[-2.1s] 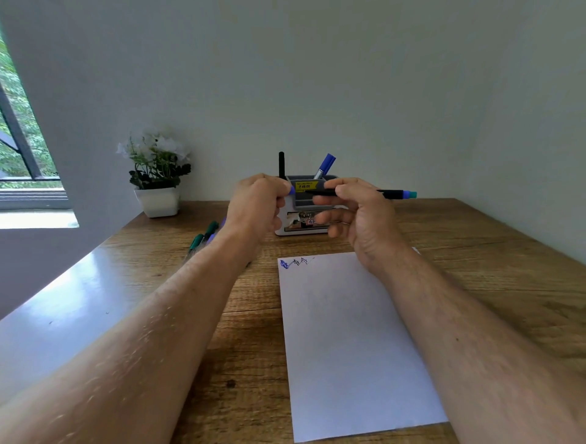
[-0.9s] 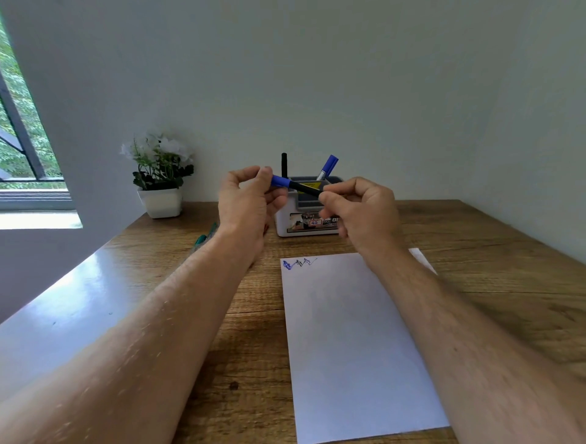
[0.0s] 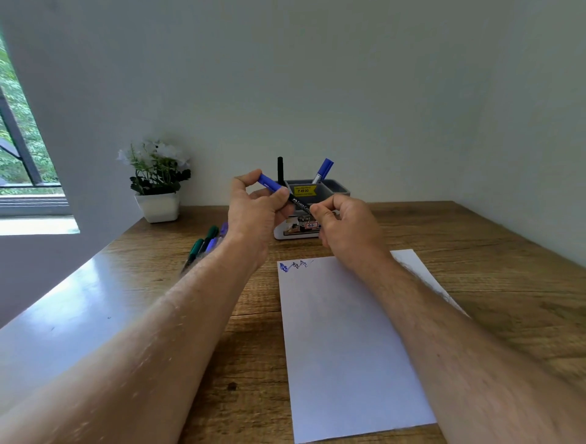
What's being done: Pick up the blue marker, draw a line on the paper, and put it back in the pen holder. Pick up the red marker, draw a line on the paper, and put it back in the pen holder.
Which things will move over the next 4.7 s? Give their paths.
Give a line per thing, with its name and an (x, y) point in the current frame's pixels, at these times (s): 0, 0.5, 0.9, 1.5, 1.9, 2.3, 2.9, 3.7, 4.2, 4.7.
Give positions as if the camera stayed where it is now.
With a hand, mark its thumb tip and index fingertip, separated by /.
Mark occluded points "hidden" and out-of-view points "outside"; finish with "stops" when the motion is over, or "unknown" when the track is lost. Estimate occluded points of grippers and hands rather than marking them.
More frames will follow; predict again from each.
blue marker with black barrel: (298, 203) (300, 202) (322, 150) (325, 159) (327, 165) (329, 171) stops
red marker with black barrel: hidden hidden hidden (262, 227) hidden hidden hidden hidden (263, 218) (294, 180)
red marker cap: hidden hidden hidden (263, 225) hidden hidden hidden hidden (262, 191) (297, 148)
left hand: (283, 193)/(261, 174) (296, 187)/(272, 155) (322, 135)/(313, 94) (330, 165)/(338, 132) (322, 166)/(322, 153) (290, 187)/(287, 180) (251, 219)/(250, 217) (266, 234)/(254, 230) (269, 209)/(256, 219) (305, 175)/(294, 186)
right hand: (312, 202)/(311, 209) (336, 196)/(325, 208) (350, 199)/(339, 214) (349, 198)/(339, 211) (344, 198)/(336, 214) (338, 200)/(334, 219) (330, 202)/(327, 221) (327, 202)/(325, 220) (329, 202)/(327, 222) (323, 177)/(305, 181)

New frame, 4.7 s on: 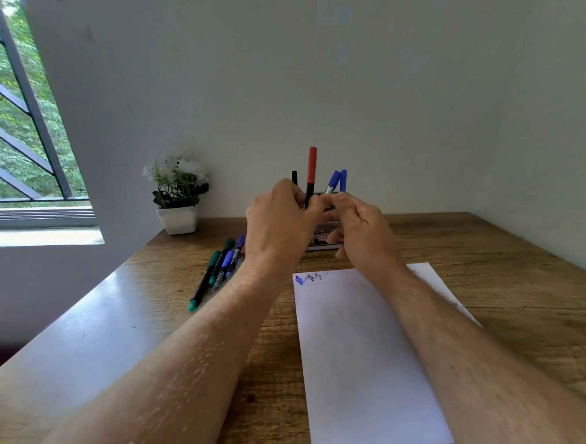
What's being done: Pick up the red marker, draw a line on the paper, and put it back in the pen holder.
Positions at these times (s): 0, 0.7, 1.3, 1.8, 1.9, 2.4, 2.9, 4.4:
red marker with black barrel: (309, 195) (344, 213) (328, 210) (335, 202) (339, 200) (360, 228) (364, 240) (355, 243)
red marker cap: (312, 165) (338, 175) (319, 205) (306, 184) (300, 186) hidden hidden hidden
left hand: (320, 190)/(309, 201) (339, 197)/(325, 176) (320, 186)/(320, 204) (293, 182)/(300, 179) (291, 187)/(300, 177) (314, 225)/(326, 228) (322, 269)/(309, 259) (319, 277)/(312, 268)
right hand: (338, 192)/(320, 196) (339, 194)/(327, 199) (325, 206)/(324, 216) (331, 196)/(327, 219) (337, 190)/(329, 217) (358, 212)/(341, 197) (330, 232)/(325, 246) (325, 259)/(335, 266)

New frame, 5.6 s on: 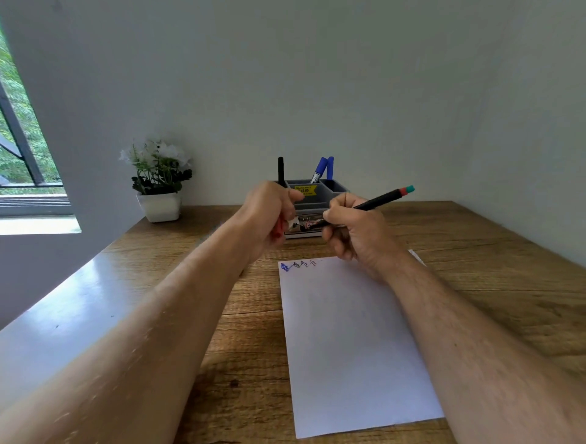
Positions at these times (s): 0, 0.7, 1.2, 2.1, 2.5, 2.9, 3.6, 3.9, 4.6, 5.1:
red marker with black barrel: (361, 208) (341, 205) (311, 202) (298, 205) (299, 206) (288, 196) (271, 150) (275, 178) (282, 184) (282, 184)
red marker cap: (278, 229) (286, 210) (289, 197) (276, 191) (278, 190) (259, 171) (257, 118) (271, 155) (282, 178) (282, 178)
left hand: (290, 215)/(306, 199) (282, 211)/(284, 187) (285, 188)/(278, 187) (261, 179)/(260, 175) (264, 179)/(259, 173) (274, 175)/(254, 162) (271, 130)/(255, 109) (282, 165)/(274, 139) (283, 174)/(263, 173) (279, 230)/(255, 220)
right hand: (322, 211)/(330, 216) (323, 200)/(315, 200) (317, 200)/(308, 192) (304, 212)/(307, 210) (302, 211)/(306, 209) (300, 206)/(303, 199) (311, 205)/(314, 211) (306, 212)/(311, 217) (294, 235)/(300, 244) (303, 253)/(299, 256)

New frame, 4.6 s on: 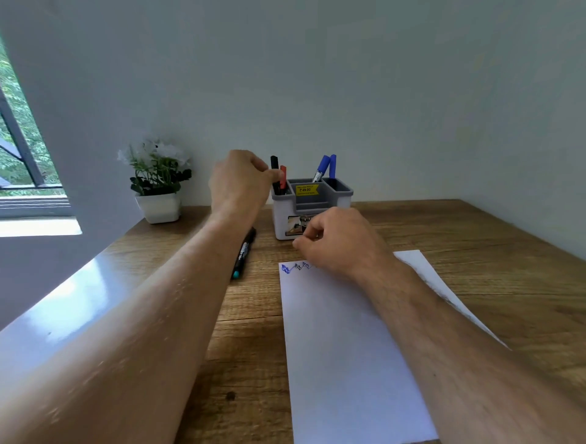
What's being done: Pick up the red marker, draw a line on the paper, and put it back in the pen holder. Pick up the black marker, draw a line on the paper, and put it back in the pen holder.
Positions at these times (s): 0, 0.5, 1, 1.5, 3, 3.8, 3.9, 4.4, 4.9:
black marker with teal end: (244, 254) (244, 254) (244, 254) (244, 254) (315, 191) (308, 190) (308, 190) (323, 186) (328, 184)
white sheet of paper: (365, 339) (365, 339) (352, 335) (341, 334) stops
black marker cap: (250, 236) (250, 236) hidden hidden (302, 156) (295, 178) (296, 178) (298, 170) hidden
left hand: (283, 173)/(263, 172) (279, 231)/(255, 221) (252, 231)/(240, 219) (250, 232)/(240, 221) (321, 182)/(309, 189) (293, 161)/(292, 170) (293, 161)/(291, 172) (286, 165)/(285, 166) (288, 206)/(297, 202)
right hand: (295, 237)/(302, 245) (305, 255)/(300, 258) (270, 268)/(280, 263) (284, 253)/(282, 253) (324, 164)/(296, 181) (306, 182)/(301, 193) (308, 181)/(305, 197) (319, 179)/(318, 204) (331, 178)/(317, 189)

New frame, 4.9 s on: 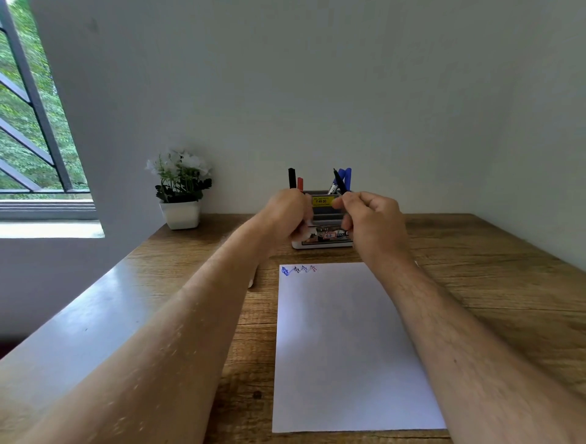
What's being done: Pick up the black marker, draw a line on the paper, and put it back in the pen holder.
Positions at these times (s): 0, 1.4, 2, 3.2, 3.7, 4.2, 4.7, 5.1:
black marker with teal end: (347, 197) (358, 240) (350, 241) (349, 238) (373, 219) (374, 210) (362, 213) (350, 206)
black marker cap: hidden (298, 240) hidden hidden hidden (304, 206) (313, 214) (322, 205)
left hand: (307, 217)/(316, 213) (303, 266)/(303, 261) (309, 277)/(302, 263) (308, 278)/(302, 261) (313, 250)/(314, 251) (309, 212)/(326, 211) (315, 221)/(334, 213) (305, 204)/(310, 185)
right hand: (349, 192)/(335, 201) (324, 259)/(323, 260) (315, 264)/(330, 267) (313, 260)/(329, 264) (334, 227)/(343, 233) (348, 206)/(332, 202) (340, 209)/(331, 208) (339, 205)/(331, 197)

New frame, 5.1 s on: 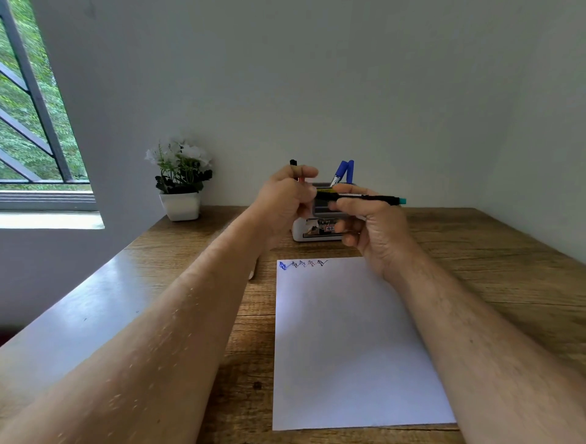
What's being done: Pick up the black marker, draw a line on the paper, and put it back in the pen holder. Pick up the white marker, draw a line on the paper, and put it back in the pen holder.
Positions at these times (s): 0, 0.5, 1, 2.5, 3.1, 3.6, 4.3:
black marker with teal end: (353, 198) (323, 201) (320, 203) (353, 178) stops
white marker with black cap: (254, 270) (254, 270) (254, 270) (254, 270) (254, 270) (259, 270) (267, 271)
black marker cap: (324, 196) (299, 189) (300, 186) (353, 174) stops
left hand: (307, 195)/(313, 176) (292, 175)/(287, 178) (304, 185)/(291, 175) (344, 171)/(345, 141) (275, 220)/(259, 212) (265, 230)/(260, 222) (271, 237)/(265, 232)
right hand: (341, 197)/(333, 189) (333, 209)/(334, 205) (335, 207)/(333, 212) (361, 202)/(350, 219) (350, 203)/(342, 221) (344, 204)/(338, 218) (338, 205)/(332, 221)

